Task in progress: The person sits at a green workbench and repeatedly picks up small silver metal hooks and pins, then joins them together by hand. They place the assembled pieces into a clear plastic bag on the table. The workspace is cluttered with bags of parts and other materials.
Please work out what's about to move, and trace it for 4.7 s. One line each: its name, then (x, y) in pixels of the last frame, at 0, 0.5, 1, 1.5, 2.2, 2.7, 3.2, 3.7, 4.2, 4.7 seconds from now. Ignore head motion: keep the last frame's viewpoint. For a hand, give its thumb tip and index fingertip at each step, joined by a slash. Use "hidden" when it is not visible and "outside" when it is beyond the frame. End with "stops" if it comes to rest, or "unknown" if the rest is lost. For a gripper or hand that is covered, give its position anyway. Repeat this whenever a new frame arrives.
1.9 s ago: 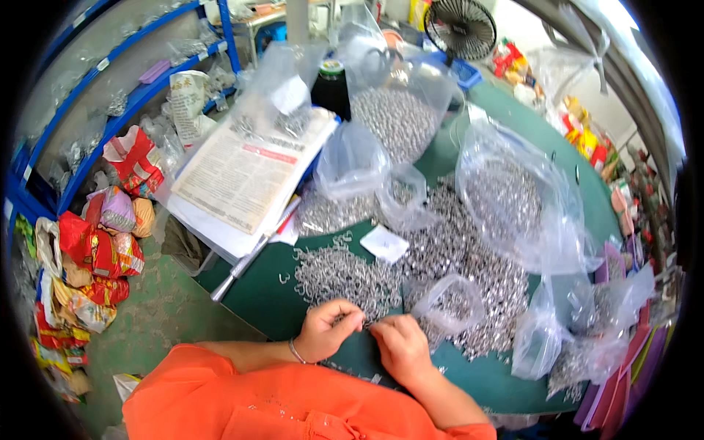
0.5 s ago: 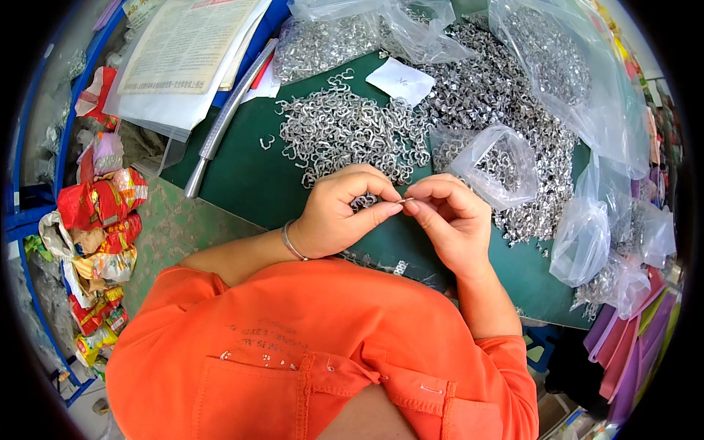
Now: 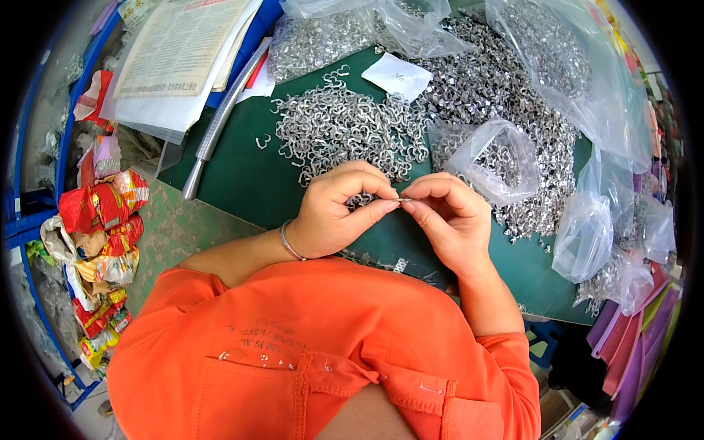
handful of silver hooks: (361, 199) (352, 189) (364, 197) (361, 200) (366, 197) (358, 193) (343, 187) (342, 183) (361, 201) (351, 198)
small silver hook: (403, 199) (385, 189) hidden hidden hidden hidden hidden hidden hidden hidden
small silver hook: hidden hidden hidden hidden hidden hidden (387, 196) (403, 204) (406, 203) hidden
left hand: (389, 203)/(387, 198) (378, 191)/(380, 182) (384, 208)/(393, 193) (387, 206)/(387, 199) (391, 211)/(391, 196) (386, 198)/(386, 192) (370, 184)/(371, 186) (365, 177)/(367, 180) (391, 212)/(391, 199) (385, 202)/(383, 194)
right hand: (410, 202)/(411, 191) (412, 208)/(411, 196) (409, 208)/(419, 184) (411, 209)/(424, 184) (408, 207)/(411, 190) (406, 204)/(419, 184) (506, 173)/(512, 164) (416, 207)/(405, 194) (414, 206)/(423, 194) (457, 201)/(466, 198)

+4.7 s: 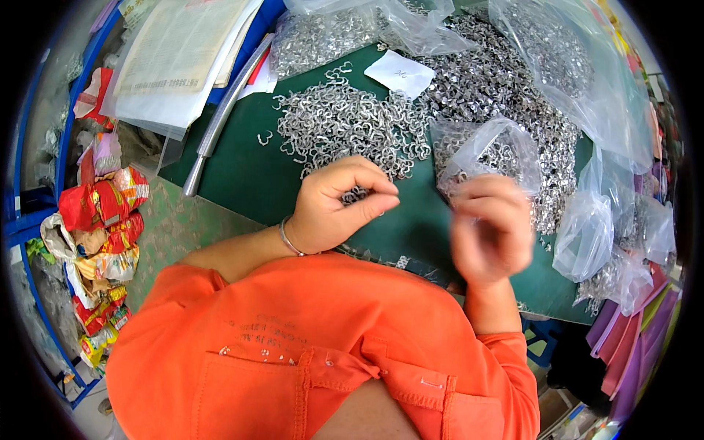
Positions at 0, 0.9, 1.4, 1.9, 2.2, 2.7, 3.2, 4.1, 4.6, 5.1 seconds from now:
small silver hook: hidden (403, 192) (412, 194) (449, 198) hidden hidden hidden hidden hidden hidden
left hand: (388, 199)/(387, 191) (389, 190)/(386, 180) (394, 202)/(394, 192) (391, 199)/(391, 189) (386, 191)/(383, 182) (381, 186)/(378, 178) (391, 201)/(392, 192) (386, 195)/(381, 195) (355, 155)/(378, 157) (393, 204)/(391, 193)
right hand: (460, 199)/(469, 196) (414, 197)/(414, 186) (413, 199)/(424, 179) (457, 202)/(466, 205) (509, 175)/(518, 174) (404, 217)/(389, 198) (415, 198)/(416, 189) unknown

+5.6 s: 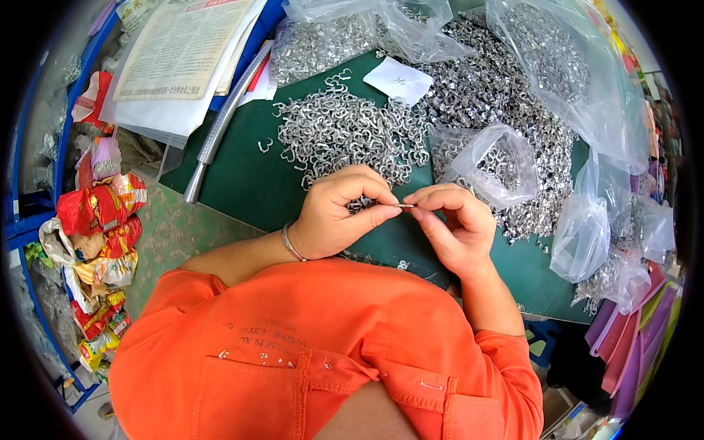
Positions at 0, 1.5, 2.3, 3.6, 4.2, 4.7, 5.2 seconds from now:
handful of silver hooks: (361, 203) hidden hidden (356, 189) (374, 204) (358, 187) (345, 181)
small silver hook: hidden (403, 217) hidden (398, 222) (418, 208) hidden hidden
left hand: (392, 211)/(387, 204) outside (407, 192)/(409, 204) (387, 195)/(384, 187) (405, 214)/(403, 206) (391, 187)/(388, 182) (377, 174)/(378, 170)
right hand: (420, 210)/(422, 207) (435, 192)/(430, 187) (417, 211)/(432, 207) (412, 220)/(407, 212) (419, 212)/(436, 201) (517, 169)/(521, 157) (425, 200)/(411, 172)

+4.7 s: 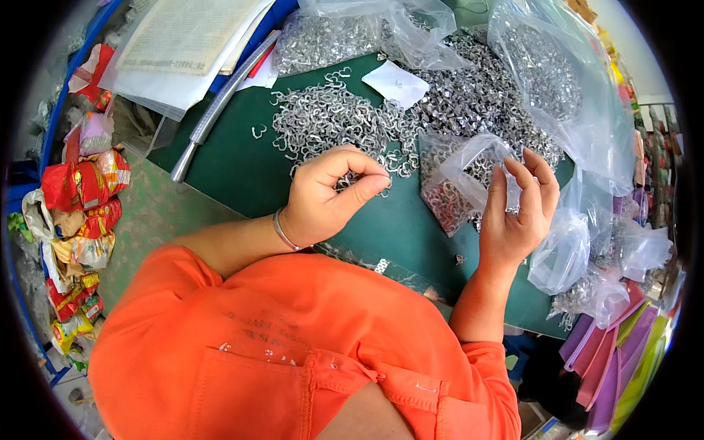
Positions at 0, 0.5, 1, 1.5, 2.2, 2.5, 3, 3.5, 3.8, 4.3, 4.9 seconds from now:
handful of silver hooks: (348, 180) (335, 173) (335, 173) (338, 173) (348, 182) (354, 188) (350, 194) (342, 169) (371, 70) hidden hidden
left hand: (380, 183)/(378, 179) (368, 169)/(369, 166) (370, 171)/(369, 170) (371, 169)/(371, 167) (379, 183)/(379, 175) (383, 198)/(385, 185) (381, 196)/(381, 190) (343, 149)/(361, 140) (376, 33)/(406, 37) outside outside
right hand: (503, 179)/(508, 167) (411, 202)/(399, 173) (488, 171)/(492, 157) (469, 186)/(469, 170) (392, 200)/(394, 186) (395, 200)/(400, 184) (401, 201)/(415, 182) (404, 193)/(396, 172) (398, 194)/(392, 174) (398, 198)/(393, 181) (387, 194)/(391, 187)

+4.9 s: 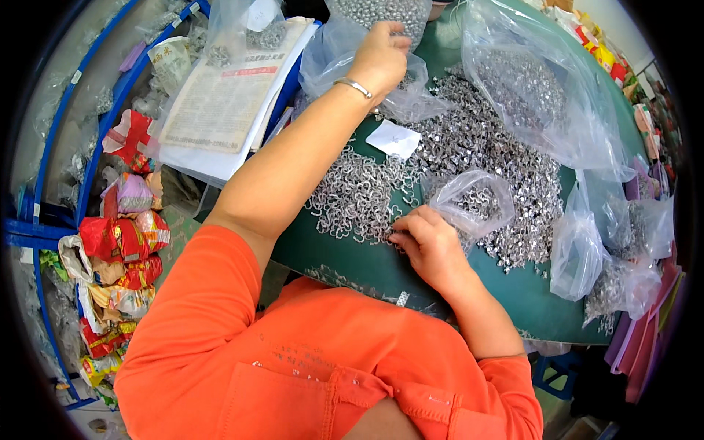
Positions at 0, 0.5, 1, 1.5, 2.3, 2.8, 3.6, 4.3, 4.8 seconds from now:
small silver hook: hidden hidden (400, 232) (400, 235) (416, 228) hidden hidden hidden hidden
left hand: (408, 49)/(401, 29) (391, 235)/(400, 217) (390, 239)/(390, 226) (389, 237)/(389, 231) (382, 237)/(385, 230) (382, 225)/(378, 221) (394, 235)/(393, 219) (387, 237)/(386, 220) (391, 244)/(393, 236)
right hand: (400, 236)/(402, 229) (409, 240)/(410, 228) (408, 241)/(411, 234) (406, 240)/(411, 231) (438, 228)/(435, 221) (414, 243)/(409, 235) (410, 235)/(412, 228) (412, 252)/(410, 241) (407, 248)/(407, 237)

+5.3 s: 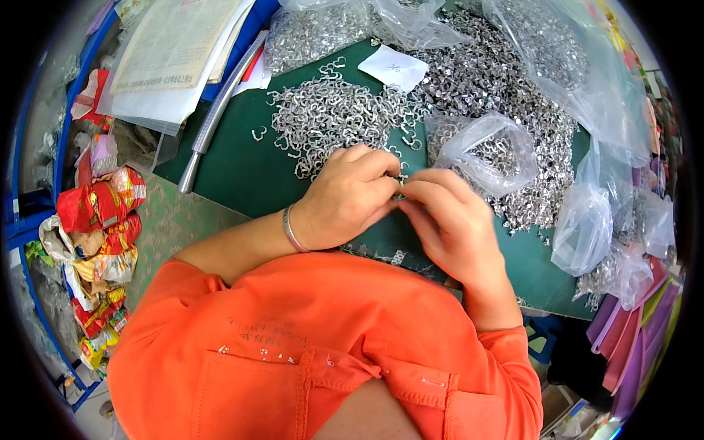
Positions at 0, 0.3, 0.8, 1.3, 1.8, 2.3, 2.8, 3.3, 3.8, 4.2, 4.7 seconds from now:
small stack of silver hooks: (393, 187) (392, 189) (392, 186) (390, 173) (392, 176) (396, 194) (395, 185) (394, 192) (392, 185) (397, 190) (397, 190)
left hand: (387, 201)/(396, 187) (386, 193)/(392, 183) (388, 186)/(393, 178) (381, 179)/(380, 172) (379, 179)/(383, 169) (385, 189)/(390, 184) (380, 187)/(380, 179) (380, 187)/(384, 175) (379, 185)/(382, 177) stops
right hand: (426, 199)/(422, 183) (420, 199)/(412, 184) (414, 187)/(410, 174) (408, 195)/(410, 180) (411, 199)/(408, 186) (411, 194)/(413, 170) (405, 194)/(417, 178) (404, 199)/(412, 181) (414, 189)/(413, 173) (415, 189)/(426, 177) (411, 195)/(424, 187)

